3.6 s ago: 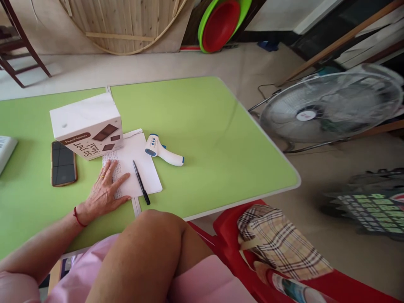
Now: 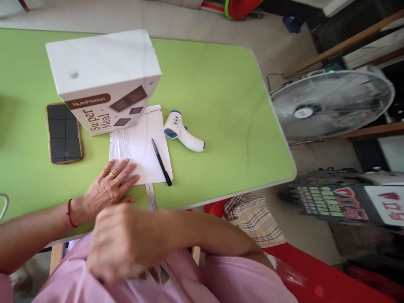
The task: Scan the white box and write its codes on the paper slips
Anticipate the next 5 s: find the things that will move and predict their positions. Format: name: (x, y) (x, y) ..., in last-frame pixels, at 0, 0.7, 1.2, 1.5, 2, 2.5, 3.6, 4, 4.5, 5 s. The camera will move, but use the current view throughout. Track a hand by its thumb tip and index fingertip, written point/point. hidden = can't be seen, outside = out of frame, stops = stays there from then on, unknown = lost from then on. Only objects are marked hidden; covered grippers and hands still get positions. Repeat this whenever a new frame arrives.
black pen: (162, 162) (162, 162) (171, 163) (162, 169) (158, 170) (157, 171) (159, 168) stops

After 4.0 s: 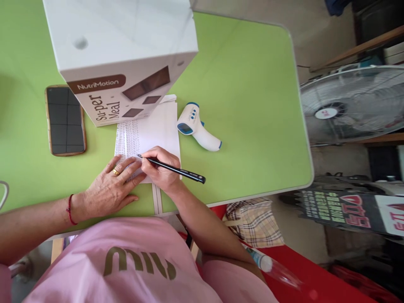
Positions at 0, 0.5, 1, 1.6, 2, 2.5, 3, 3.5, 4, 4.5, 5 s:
white Super Meal box: (124, 81) (124, 81) (124, 81) (124, 81) (124, 81) (114, 91) (126, 93) stops
black pen: (172, 168) (173, 168) (172, 167) (172, 172) (166, 161) (180, 141) stops
white and blue handheld scanner: (198, 130) (198, 130) (198, 130) (198, 130) (198, 130) (198, 130) (198, 130) (186, 122) (149, 161) stops
right hand: (144, 158)/(142, 160) (146, 156)/(144, 159) (145, 156)/(143, 158) (158, 149)/(149, 146) (171, 147)/(152, 139) (134, 122)/(135, 91) (149, 130)/(146, 101) (188, 136)/(188, 131) (137, 180)/(144, 173) (136, 171)/(141, 166) (137, 170)/(143, 165)

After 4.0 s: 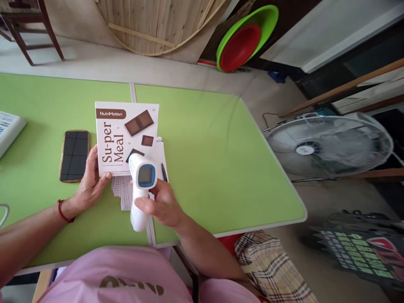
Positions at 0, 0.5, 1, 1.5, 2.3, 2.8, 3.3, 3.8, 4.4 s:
white Super Meal box: (126, 139) (126, 139) (126, 139) (126, 139) (128, 140) (135, 138) (140, 138) stops
black pen: (164, 173) (164, 173) (164, 173) (164, 173) (164, 173) (164, 173) (167, 187) (163, 193) (159, 187)
white and blue handheld scanner: (141, 187) (140, 186) (141, 185) (149, 179) (179, 160) stops
left hand: (110, 175)/(99, 145) (110, 175)/(100, 145) (110, 175)/(100, 145) (111, 175)/(100, 144) (111, 177)/(100, 146) (113, 176)/(100, 147) (122, 189)/(123, 178) (127, 200)/(129, 187) (127, 199)/(131, 185)
right hand: (132, 203)/(138, 197) (131, 194)/(136, 191) (132, 194)/(137, 190) (142, 189)/(145, 187) (162, 158)/(157, 146) (141, 172)/(146, 142) (168, 179)/(164, 174) (146, 194)/(148, 187) (137, 179)/(138, 181)

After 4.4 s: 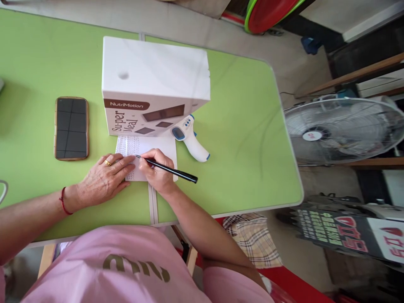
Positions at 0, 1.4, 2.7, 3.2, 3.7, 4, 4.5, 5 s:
white Super Meal box: (151, 107) (151, 107) (151, 107) (151, 107) (151, 107) (146, 109) (142, 114) (141, 119)
black pen: (167, 168) (165, 167) (172, 165) (169, 165) (162, 159) (172, 180) stops
white and blue handheld scanner: (190, 140) (190, 140) (190, 140) (190, 140) (190, 140) (190, 140) (190, 140) (184, 133)
left hand: (129, 180)/(133, 166) (129, 180)/(133, 165) (129, 179)/(133, 166) (129, 179)/(133, 167) (126, 174)/(123, 157) (117, 162)/(95, 118) (115, 162)/(105, 123) (114, 160)/(104, 126)
right hand: (141, 159)/(141, 161) (141, 157)/(140, 160) (145, 157)/(146, 161) (143, 156)/(142, 159) (173, 147)/(157, 143) (160, 141)/(172, 112) (159, 147)/(169, 114) (181, 141)/(192, 128)

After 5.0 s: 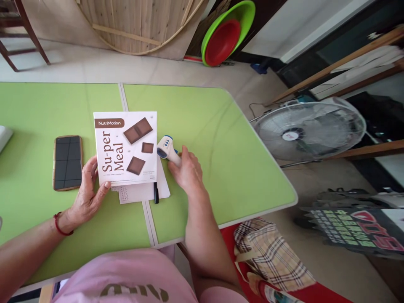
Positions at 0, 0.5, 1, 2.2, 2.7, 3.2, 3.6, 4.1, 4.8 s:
white Super Meal box: (126, 148) (127, 148) (127, 148) (127, 147) (127, 147) (134, 138) (123, 138) (128, 137) (128, 137)
black pen: (156, 192) (156, 192) (156, 192) (156, 192) (156, 192) (156, 192) (156, 192) (159, 180) (158, 187)
white and blue handheld scanner: (171, 152) (174, 192) (147, 195) (180, 154) (168, 147) (171, 156) stops
left hand: (109, 185)/(98, 156) (110, 185)/(98, 157) (109, 184)/(98, 156) (109, 185)/(98, 156) (109, 183)/(98, 156) (105, 180)/(95, 155) (111, 182)/(94, 151) (119, 195)/(124, 189) (120, 196)/(128, 189)
right hand: (170, 160)/(178, 148) (169, 209)/(155, 183) (134, 206)/(143, 203) (169, 167)/(168, 163) (171, 153)/(168, 147) (149, 178)/(153, 143) (138, 178)/(148, 143) (161, 172)/(150, 167) (133, 180)/(134, 178)

